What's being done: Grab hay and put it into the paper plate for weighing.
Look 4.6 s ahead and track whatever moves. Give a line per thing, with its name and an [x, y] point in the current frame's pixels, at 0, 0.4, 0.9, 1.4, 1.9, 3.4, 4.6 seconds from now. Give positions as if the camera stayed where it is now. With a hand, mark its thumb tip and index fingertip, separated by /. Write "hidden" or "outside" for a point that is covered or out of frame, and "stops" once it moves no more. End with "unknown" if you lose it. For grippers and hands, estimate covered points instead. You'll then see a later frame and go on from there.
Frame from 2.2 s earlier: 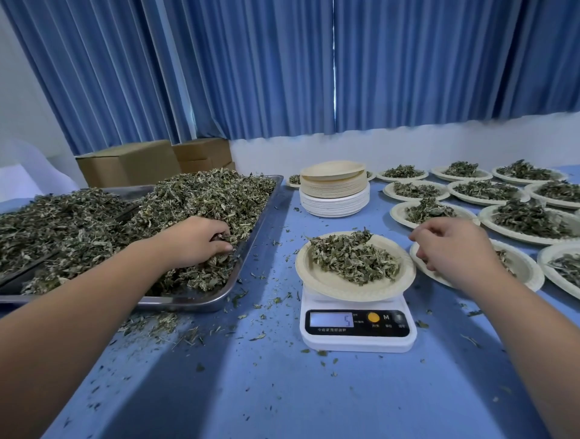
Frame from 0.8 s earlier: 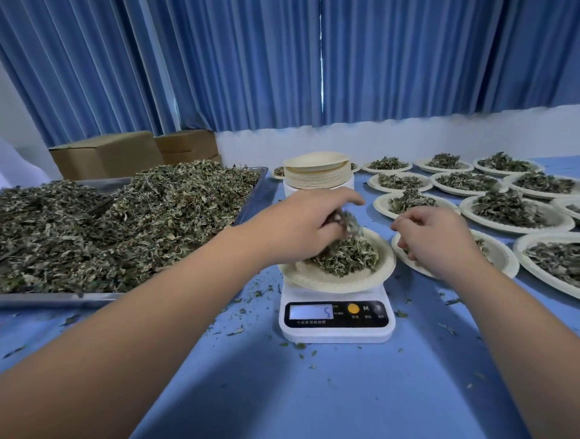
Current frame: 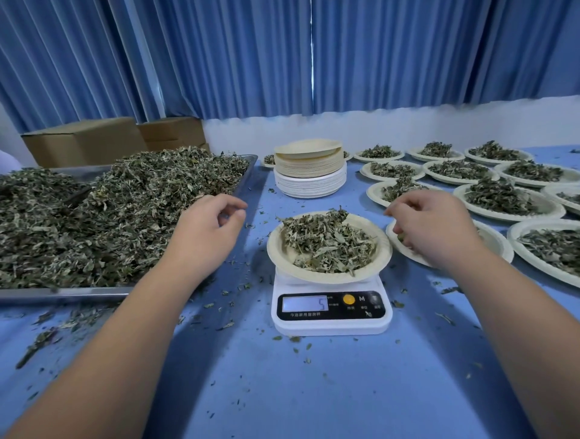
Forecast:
beige paper plate: [329, 247] [329, 247] [329, 247] [329, 247] [329, 247] [329, 247] [393, 241]
left hand: [239, 208]/[247, 205] [234, 215]/[231, 218] [226, 228]/[192, 238] [223, 240]/[193, 265] [218, 242]/[208, 243] [268, 218]/[267, 215] [326, 243]/[345, 243]
right hand: [398, 207]/[386, 218] [398, 207]/[390, 218] [394, 212]/[388, 224] [395, 210]/[387, 223] [397, 210]/[385, 220] [397, 210]/[388, 223] [467, 224]/[451, 224]

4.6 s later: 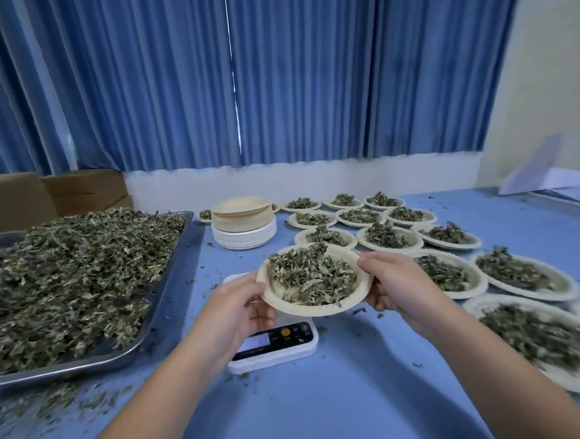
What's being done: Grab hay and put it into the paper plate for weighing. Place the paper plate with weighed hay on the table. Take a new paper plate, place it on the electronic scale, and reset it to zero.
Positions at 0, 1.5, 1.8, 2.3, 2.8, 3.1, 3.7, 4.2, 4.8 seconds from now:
beige paper plate: [314, 280] outside outside outside hidden hidden hidden hidden hidden
beige paper plate: [241, 206] [241, 206] [241, 206] [241, 206] [241, 206] [241, 206] [237, 207] [239, 197] [264, 266]
left hand: [264, 288]/[279, 287] outside outside outside [309, 245]/[321, 237] [214, 256]/[221, 252] [203, 279]/[213, 272] [203, 277]/[213, 269] [213, 263]/[221, 275]
right hand: [358, 262]/[349, 263] outside outside outside [388, 234]/[378, 243] [306, 218]/[295, 237] [235, 217]/[236, 197] [260, 202]/[253, 207] [304, 275]/[281, 274]

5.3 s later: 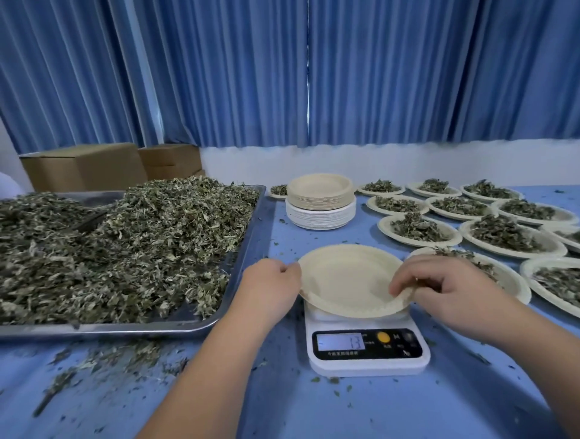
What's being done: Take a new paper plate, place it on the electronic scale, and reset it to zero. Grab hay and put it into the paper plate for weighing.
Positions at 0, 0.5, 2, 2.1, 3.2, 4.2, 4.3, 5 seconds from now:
handful of hay: hidden hidden hidden hidden [349, 235] [346, 282] stops
left hand: [293, 261]/[283, 283] [230, 224]/[220, 235] [248, 286]/[221, 306] [246, 287]/[215, 313] [376, 238]/[362, 241] [173, 285]/[171, 274] [178, 286]/[186, 278] [215, 245]/[236, 244]
right hand: [414, 293]/[393, 302] [423, 279]/[405, 286] [438, 269]/[422, 279] [439, 269]/[423, 278] [437, 270]/[422, 282] [433, 265]/[419, 274] stops

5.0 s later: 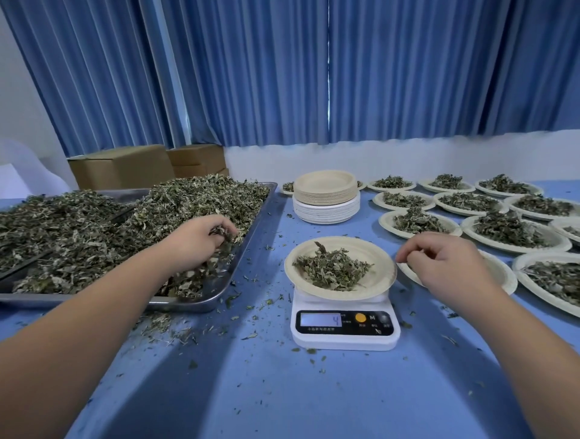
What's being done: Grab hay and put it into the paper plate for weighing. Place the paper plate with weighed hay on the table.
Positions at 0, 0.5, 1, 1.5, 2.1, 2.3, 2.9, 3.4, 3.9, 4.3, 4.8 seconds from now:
beige paper plate: [340, 268] [340, 268] [340, 268] [340, 268] [340, 268] [340, 268] [341, 268] [410, 246] [430, 191] [475, 163] [574, 164]
handful of hay: [218, 241] [334, 209] [342, 262] hidden hidden hidden hidden hidden hidden hidden hidden
left hand: [219, 235]/[237, 234] [340, 198]/[358, 188] [332, 209]/[335, 206] [244, 308]/[256, 299] [241, 299]/[256, 295] [225, 245]/[229, 244] [293, 262]/[298, 271] [352, 239]/[361, 242] [395, 185]/[398, 183] [443, 153]/[443, 154] [520, 142]/[522, 146]
right hand: [414, 257]/[397, 265] [415, 256]/[398, 263] [414, 256]/[398, 264] [415, 255]/[398, 264] [416, 257]/[397, 265] [416, 257]/[398, 263] [392, 258]/[387, 278] [472, 254]/[484, 266] [475, 188]/[469, 191] [525, 154]/[522, 163] outside

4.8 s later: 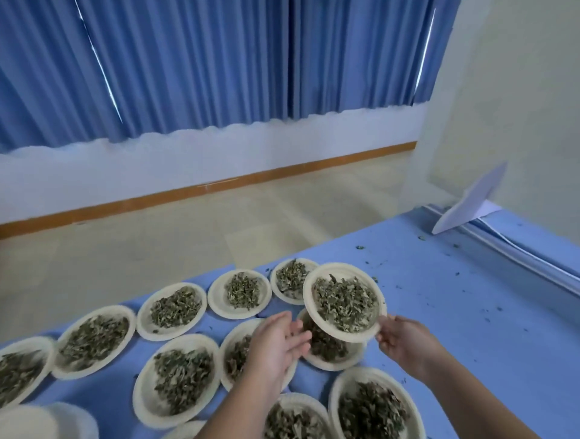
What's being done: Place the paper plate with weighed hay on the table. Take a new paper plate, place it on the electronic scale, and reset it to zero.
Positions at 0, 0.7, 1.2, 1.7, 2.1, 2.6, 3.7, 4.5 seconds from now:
beige paper plate: [344, 301] [360, 276] [355, 267] stops
beige paper plate: [23, 425] [23, 425] [23, 425] [23, 425] [23, 425] [23, 425] outside outside
left hand: [291, 316]/[294, 315] [298, 293]/[301, 292] [279, 300]/[283, 299] [52, 422]/[67, 414] outside outside outside outside
right hand: [377, 322]/[379, 325] [371, 295]/[372, 293] [364, 289]/[362, 291] [184, 354]/[175, 360] outside outside outside outside

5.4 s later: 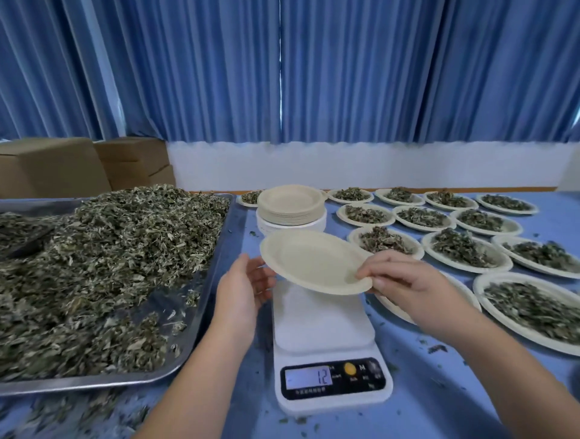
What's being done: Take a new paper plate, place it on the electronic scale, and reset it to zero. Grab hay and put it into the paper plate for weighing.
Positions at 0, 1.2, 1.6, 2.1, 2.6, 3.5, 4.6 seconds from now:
beige paper plate: [317, 262] [327, 304] stops
left hand: [247, 255]/[270, 262] [254, 269]/[261, 289] [253, 267]/[261, 289] [249, 266]/[256, 283] [249, 265]/[256, 283] [245, 253]/[248, 280] [214, 334]/[184, 363]
right hand: [369, 283]/[354, 282] [391, 297]/[381, 298] [398, 290]/[388, 297] [397, 349]/[413, 366] [370, 369]/[398, 386] [395, 319]/[385, 335] [391, 300]/[383, 315]

